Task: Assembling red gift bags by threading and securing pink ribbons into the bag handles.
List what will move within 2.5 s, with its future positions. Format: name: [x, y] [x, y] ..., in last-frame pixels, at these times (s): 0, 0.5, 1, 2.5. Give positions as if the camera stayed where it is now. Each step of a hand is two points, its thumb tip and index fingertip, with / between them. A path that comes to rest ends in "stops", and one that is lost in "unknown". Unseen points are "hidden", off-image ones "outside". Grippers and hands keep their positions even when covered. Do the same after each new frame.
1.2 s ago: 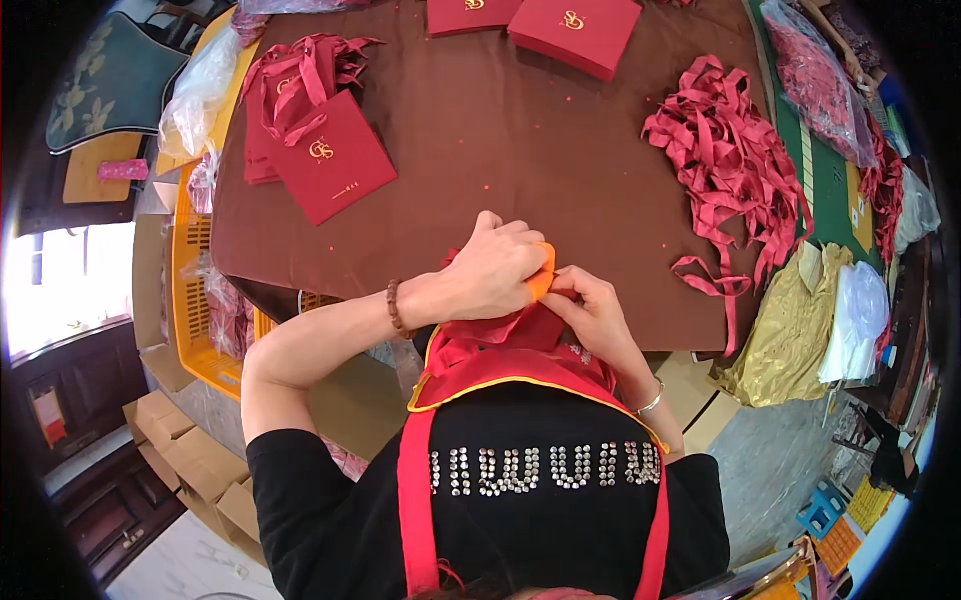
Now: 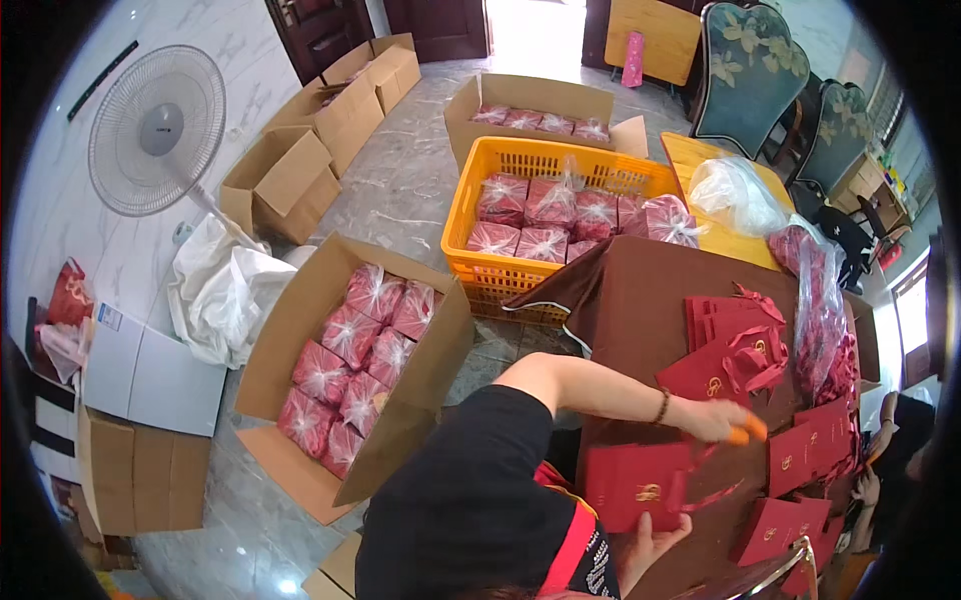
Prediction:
red gift bag with gold logo: [637, 486] [687, 494] [655, 517] [669, 549]
left hand: [731, 439]/[750, 431] [689, 492]/[693, 500] [636, 502]/[664, 485] [716, 519]/[743, 508]
right hand: [647, 518]/[679, 509] [679, 510]/[708, 505] [666, 573]/[677, 573] outside

